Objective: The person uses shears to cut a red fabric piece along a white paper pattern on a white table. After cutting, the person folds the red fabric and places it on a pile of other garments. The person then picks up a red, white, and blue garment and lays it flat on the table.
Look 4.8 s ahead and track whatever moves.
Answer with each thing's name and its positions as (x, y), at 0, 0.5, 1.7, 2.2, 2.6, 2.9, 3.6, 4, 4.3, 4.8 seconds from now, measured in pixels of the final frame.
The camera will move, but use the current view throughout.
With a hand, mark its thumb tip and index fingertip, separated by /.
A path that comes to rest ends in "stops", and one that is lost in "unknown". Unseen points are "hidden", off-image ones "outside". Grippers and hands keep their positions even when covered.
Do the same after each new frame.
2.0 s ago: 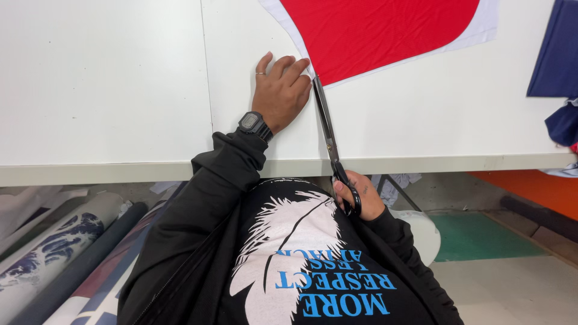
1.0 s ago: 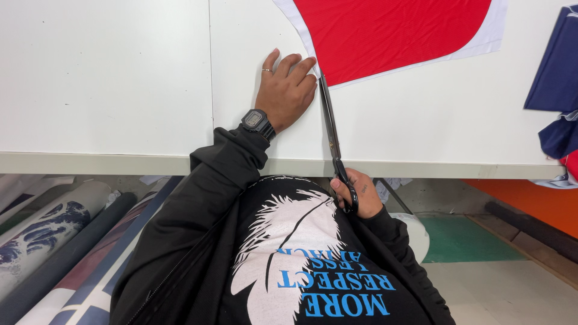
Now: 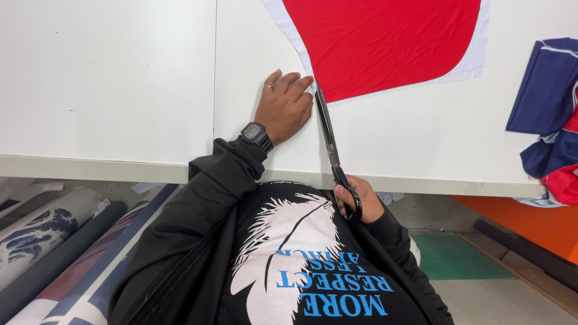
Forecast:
black-handled shears: (331, 151) (333, 150) (333, 143) (332, 140) (330, 136) (331, 132) (332, 130) (327, 130) stops
white trim strip: (294, 36) (294, 36) (294, 36) (294, 36) (294, 36) (294, 36) (289, 28) (279, 26) (271, 24) (274, 28)
left hand: (308, 101)/(305, 101) (307, 103)/(305, 101) (309, 103)/(306, 101) (309, 103)/(307, 99) (310, 102)/(308, 98) (310, 102)/(308, 98) (294, 81)/(291, 78) (286, 68)/(280, 48) (290, 72)/(287, 61) (287, 70)/(284, 73)
right hand: (336, 186)/(338, 195) (334, 185)/(340, 195) (333, 175)/(338, 186) (334, 173)/(339, 184) (329, 170)/(334, 179) (333, 166)/(338, 178) (336, 163)/(340, 174) (334, 164)/(340, 177) (332, 167)/(339, 178) (333, 162)/(342, 176)

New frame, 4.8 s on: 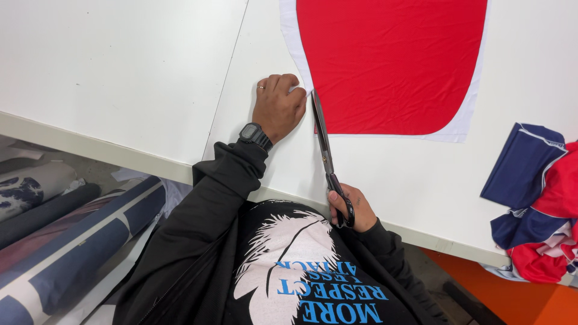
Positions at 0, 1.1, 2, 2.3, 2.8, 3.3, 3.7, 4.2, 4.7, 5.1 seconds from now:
black-handled shears: (326, 160) (326, 153) (329, 145) (331, 142) (329, 140) (329, 138) (328, 136) (328, 135) (326, 133) (326, 128)
left hand: (302, 98)/(300, 100) (302, 98)/(303, 94) (299, 97)/(298, 97) (292, 91)/(291, 89) (293, 94)/(292, 91) (293, 94)/(291, 93) (293, 94)/(291, 93) (292, 94)/(291, 93) (272, 87)/(269, 85) (270, 88)/(269, 87)
right hand: (330, 190)/(334, 205) (326, 183)/(330, 196) (331, 175)/(336, 189) (337, 172)/(343, 187) (333, 167)/(339, 183) (335, 165)/(340, 182) (332, 165)/(338, 181) (331, 163)/(335, 179) (333, 161)/(338, 176) (329, 154)/(336, 169)

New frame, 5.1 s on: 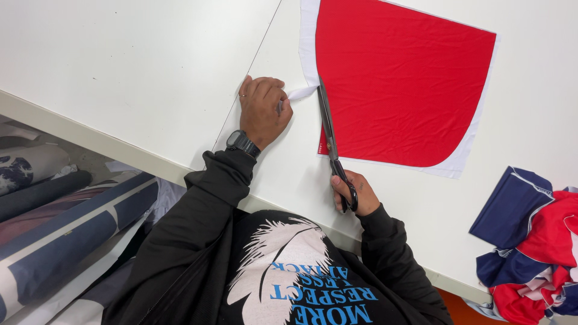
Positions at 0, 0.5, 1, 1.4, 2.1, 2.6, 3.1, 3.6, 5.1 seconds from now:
black-handled shears: (332, 148) (330, 146) (331, 143) (330, 141) (329, 140) (326, 136) (325, 132) (320, 130) (320, 128)
white trim strip: (310, 70) (309, 70) (310, 68) (309, 66) (312, 51) (310, 50) (310, 47) stops
left hand: (284, 102)/(283, 101) (284, 101)/(283, 100) (281, 100)/(280, 99) (280, 100)/(279, 98) (311, 81)/(306, 75) (308, 80)/(304, 75) (307, 78)/(303, 77) (306, 77)/(303, 75) (302, 84)/(300, 79)
right hand: (333, 174)/(337, 189) (330, 172)/(332, 187) (333, 169)/(336, 186) (326, 168)/(330, 181) (329, 169)/(330, 185) (324, 161)/(326, 178) (325, 156)/(326, 176) (315, 153)/(319, 175) (313, 151)/(318, 172)

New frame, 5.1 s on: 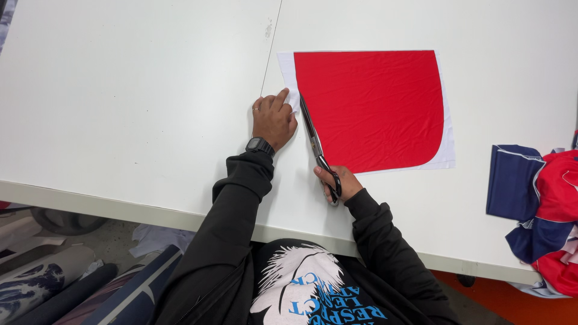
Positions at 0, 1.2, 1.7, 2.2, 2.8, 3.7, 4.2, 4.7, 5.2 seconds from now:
black-handled shears: (315, 146) (308, 149) (325, 153) (321, 139) (321, 136) (320, 126) (319, 125) (320, 119) (320, 115)
white trim strip: (291, 85) (289, 83) (310, 73) (306, 67) stops
left hand: (291, 116)/(288, 113) (271, 92)/(265, 85) (310, 102)/(308, 90) stops
right hand: (315, 166)/(325, 184) (312, 169)/(314, 190) (324, 173)/(325, 194) (320, 159)/(323, 179) (319, 155)/(326, 176) (320, 147)/(324, 167) (316, 148)/(323, 167) (320, 138)/(323, 159) (323, 133)/(324, 155)

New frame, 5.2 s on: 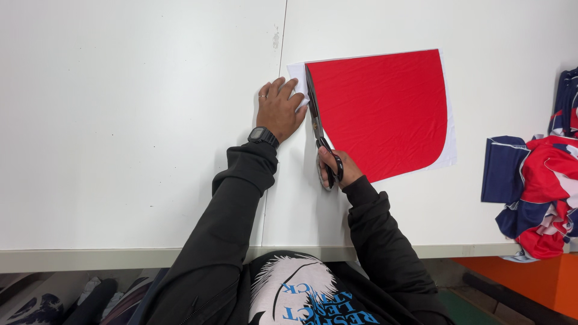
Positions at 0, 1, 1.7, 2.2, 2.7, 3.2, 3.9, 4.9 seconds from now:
black-handled shears: (317, 125) (372, 169) (457, 211) (459, 221) (481, 222) (476, 203) (469, 193) (488, 195)
red fabric piece: (381, 113) (381, 113) (381, 113) (375, 124) (407, 134) (375, 139) (350, 153) (341, 143)
white trim strip: (300, 83) (283, 118) (159, 199) stops
left hand: (303, 107)/(300, 99) (272, 128)/(280, 122) (287, 115)/(281, 100) (309, 91)/(308, 74) (317, 114)/(319, 94) (277, 142)/(269, 122) (270, 195)/(256, 182) (284, 207)/(269, 191)
right hand: (321, 145)/(324, 166) (352, 208)/(359, 208) (430, 234)/(435, 233) (429, 235)/(435, 236) (454, 236)/(463, 251) (454, 224)/(467, 237) (453, 224)/(471, 225) (383, 151)/(389, 129)

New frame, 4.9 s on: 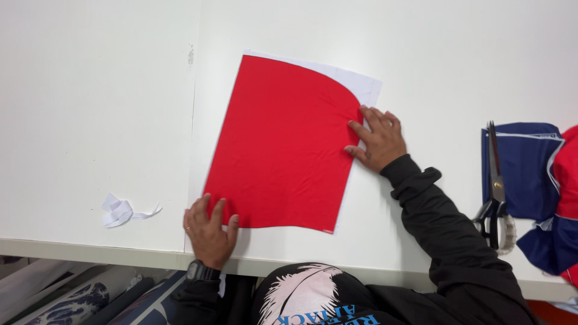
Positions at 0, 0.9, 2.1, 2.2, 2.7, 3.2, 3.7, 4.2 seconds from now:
red fabric piece: (283, 146) (322, 132) (304, 144) (308, 145) (293, 131) (276, 116) (290, 115) (320, 81)
left hand: (235, 215)/(221, 200) (262, 214)/(257, 200) (254, 89)/(250, 70) (257, 92)/(252, 72) (230, 87)/(217, 72) (194, 95)/(183, 80) (196, 140)/(186, 124) (232, 153)/(225, 135)
right hand: (347, 148)/(354, 122) (483, 246)/(494, 241) (351, 226)/(363, 205) (351, 227)/(365, 207) (345, 213)/(356, 188) (333, 173)/(342, 147) (368, 142)/(374, 117) (372, 36)/(402, 3)

